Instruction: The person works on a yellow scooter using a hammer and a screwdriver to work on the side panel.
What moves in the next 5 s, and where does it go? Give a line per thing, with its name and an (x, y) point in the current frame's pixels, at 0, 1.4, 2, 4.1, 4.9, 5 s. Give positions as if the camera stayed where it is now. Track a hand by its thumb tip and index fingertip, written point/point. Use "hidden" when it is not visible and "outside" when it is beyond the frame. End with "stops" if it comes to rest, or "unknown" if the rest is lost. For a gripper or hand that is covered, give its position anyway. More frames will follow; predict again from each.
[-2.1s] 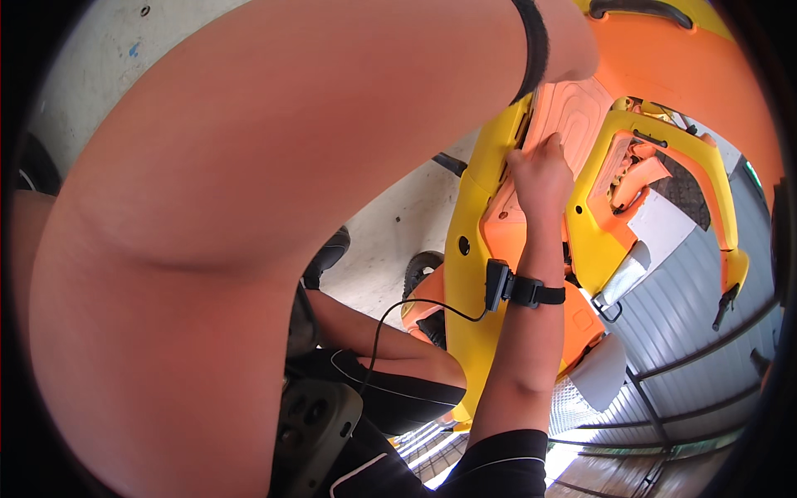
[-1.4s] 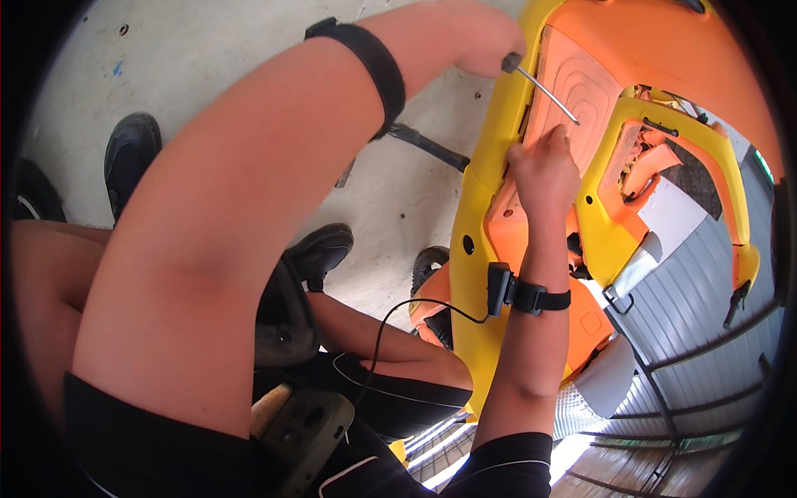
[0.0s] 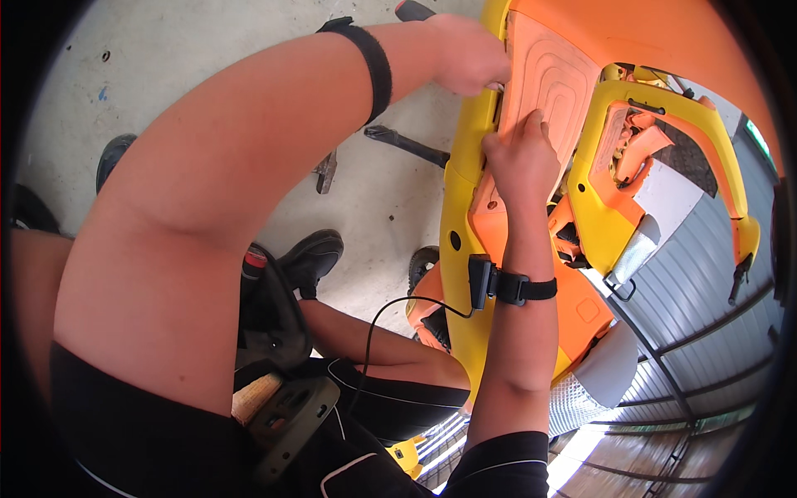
screwdriver with black and red handle: (493, 85) (498, 83) (446, 5) (408, 110) hidden hidden
left hand: (489, 82)/(486, 84) (479, 73)/(481, 64) (483, 79)/(479, 77) (479, 145)/(477, 143) (494, 152)/(488, 156) (496, 154)/(490, 157)
right hand: (493, 138)/(539, 117) (494, 137)/(539, 116) (500, 135)/(528, 133) (499, 131)/(541, 98) (488, 144)/(523, 111) (486, 149)/(520, 114)

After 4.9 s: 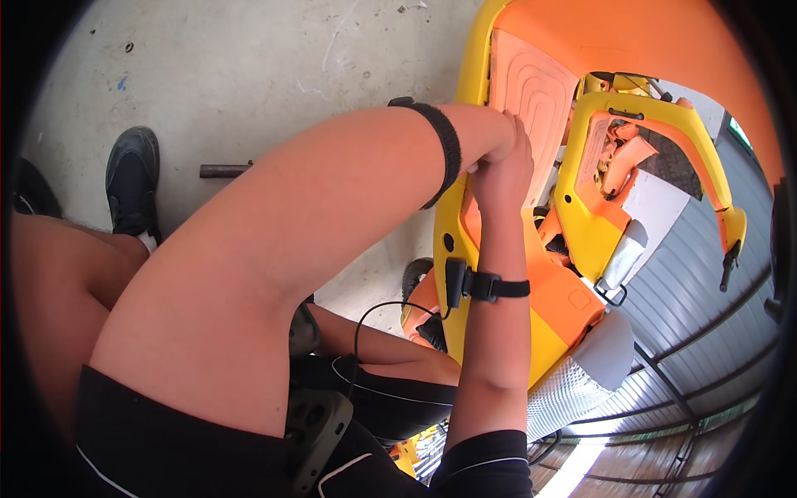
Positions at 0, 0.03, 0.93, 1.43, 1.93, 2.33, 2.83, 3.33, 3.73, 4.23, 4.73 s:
screwdriver with black and red handle: hidden hidden (431, 167) (423, 172) (411, 191) (400, 197) (396, 192) (412, 175) (420, 193) (398, 191) (427, 200)
hammer with metal pipe handle: (229, 171) (229, 171) (229, 171) (265, 187) (263, 188) (333, 151) (349, 189) (371, 171) (403, 175) (465, 156) (520, 179)
left hand: (473, 149)/(468, 152) (475, 150)/(470, 153) (446, 92)/(442, 104) (277, 169)/(278, 161) (283, 174)/(281, 165) (352, 138)/(335, 137) (412, 126)/(390, 141) (410, 114)/(403, 129) (429, 118)/(424, 135) (457, 124)/(451, 138) (486, 137)/(489, 150)
right hand: (468, 143)/(498, 110) (465, 148)/(496, 113) (427, 169)/(447, 152) (417, 177)/(429, 158) (411, 190)/(417, 178) (405, 199)/(408, 190) (399, 192)/(406, 182) (408, 176)/(421, 171) (418, 193)/(426, 182) (409, 195)/(411, 178) (389, 188)/(381, 157)

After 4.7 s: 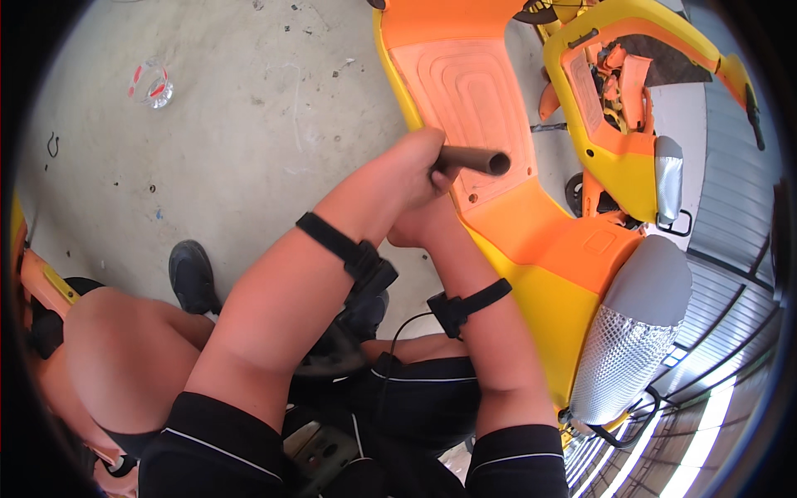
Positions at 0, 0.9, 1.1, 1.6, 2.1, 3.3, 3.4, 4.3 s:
screwdriver with black and red handle: (424, 214) (473, 210) (450, 237) (445, 218) (458, 194) (398, 215) (398, 210) (394, 150)
hammer with metal pipe handle: (463, 158) (441, 145) stops
left hand: (444, 140)/(451, 149) (348, 162)/(345, 170) (367, 197)/(368, 201) (370, 206)/(367, 203) (350, 202)/(349, 201) (362, 187)/(362, 183) (374, 183)/(372, 183) (377, 166)/(388, 152)
right hand: (395, 217)/(380, 196) (499, 208)/(491, 214) (460, 261)/(453, 257) (436, 229)/(432, 238) (444, 199)/(449, 206) (385, 224)/(386, 242) (388, 221)/(390, 236) (444, 170)/(479, 126)

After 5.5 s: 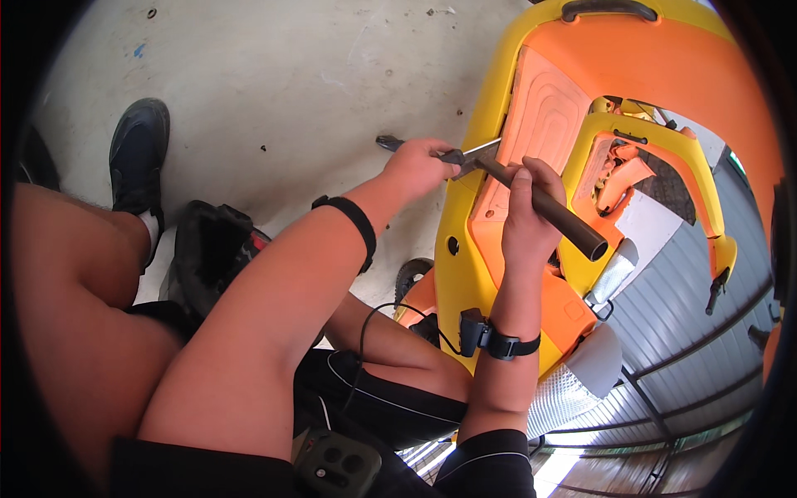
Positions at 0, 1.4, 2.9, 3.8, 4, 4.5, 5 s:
screwdriver with black and red handle: (462, 156) (427, 109) (482, 69) (477, 91) (469, 90) (465, 83) (485, 90)
hammer with metal pipe handle: (533, 197) (508, 191) (471, 186) (534, 195) (521, 197) (510, 200) (503, 200)
left hand: (457, 170)/(455, 154) (409, 125)/(412, 106) (483, 96)/(491, 101) (451, 94)/(467, 92) (450, 94)/(468, 88) (445, 86)/(461, 85) (465, 84)/(480, 90)
right hand: (523, 173)/(525, 161) (501, 161)/(510, 152) (466, 146)/(471, 134) (535, 167)/(548, 160) (506, 151)/(517, 153) (469, 126)/(455, 133) (463, 133)/(455, 142)

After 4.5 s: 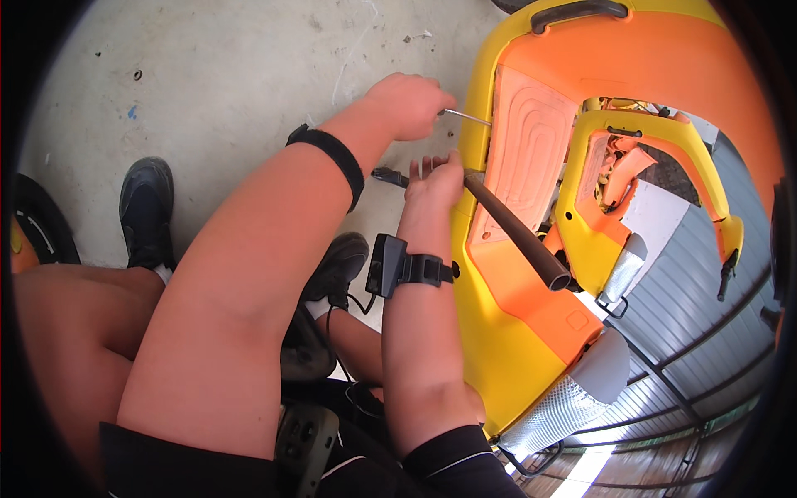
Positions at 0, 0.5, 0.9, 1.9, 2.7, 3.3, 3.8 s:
screwdriver with black and red handle: (446, 111) (466, 115) (468, 115) (474, 102) (475, 120) (475, 134) (470, 131)
hammer with metal pipe handle: (504, 219) (498, 220) (492, 226) (486, 237) (497, 252) (505, 253) (505, 246)
left hand: (427, 117)/(443, 113) (446, 113)/(462, 116) (453, 117)/(455, 115) (459, 120)/(460, 114) (462, 128)/(461, 123) (450, 130)/(444, 128) (454, 142)/(456, 139)

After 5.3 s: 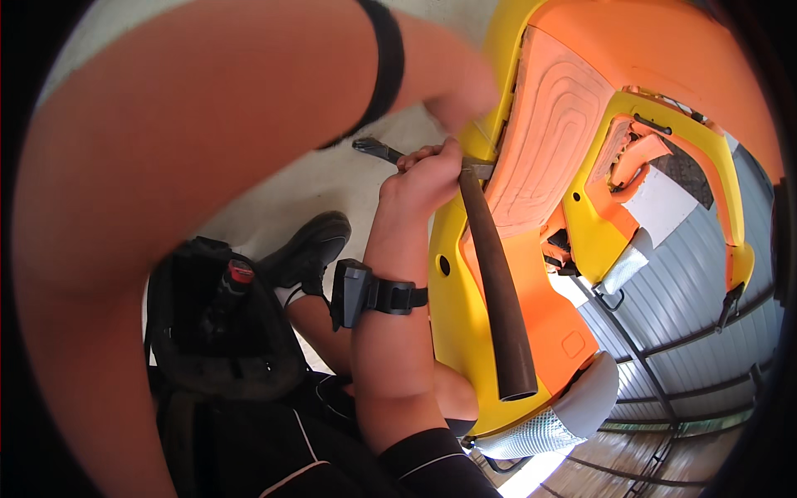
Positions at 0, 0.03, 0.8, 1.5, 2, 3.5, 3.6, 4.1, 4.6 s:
screwdriver with black and red handle: (477, 127) (477, 136) (445, 102) hidden hidden (485, 103) (483, 103) (483, 69) hidden
hammer with metal pipe handle: (491, 264) (492, 265) (525, 248) (522, 259) (521, 266) (528, 257) (524, 255) (517, 260) (518, 260)
left hand: (440, 119)/(438, 105) (442, 126)/(439, 113) (434, 113)/(429, 105) (455, 168)/(447, 162) (466, 174)/(468, 163) (459, 101)/(446, 95) (460, 101)/(447, 97) (479, 94)/(478, 94) (485, 89)/(484, 89)
right hand: (452, 141)/(439, 153) (455, 141)/(441, 152) (462, 141)/(452, 152) (468, 141)/(455, 137) (464, 152)/(451, 153) (464, 139)/(450, 152) stops

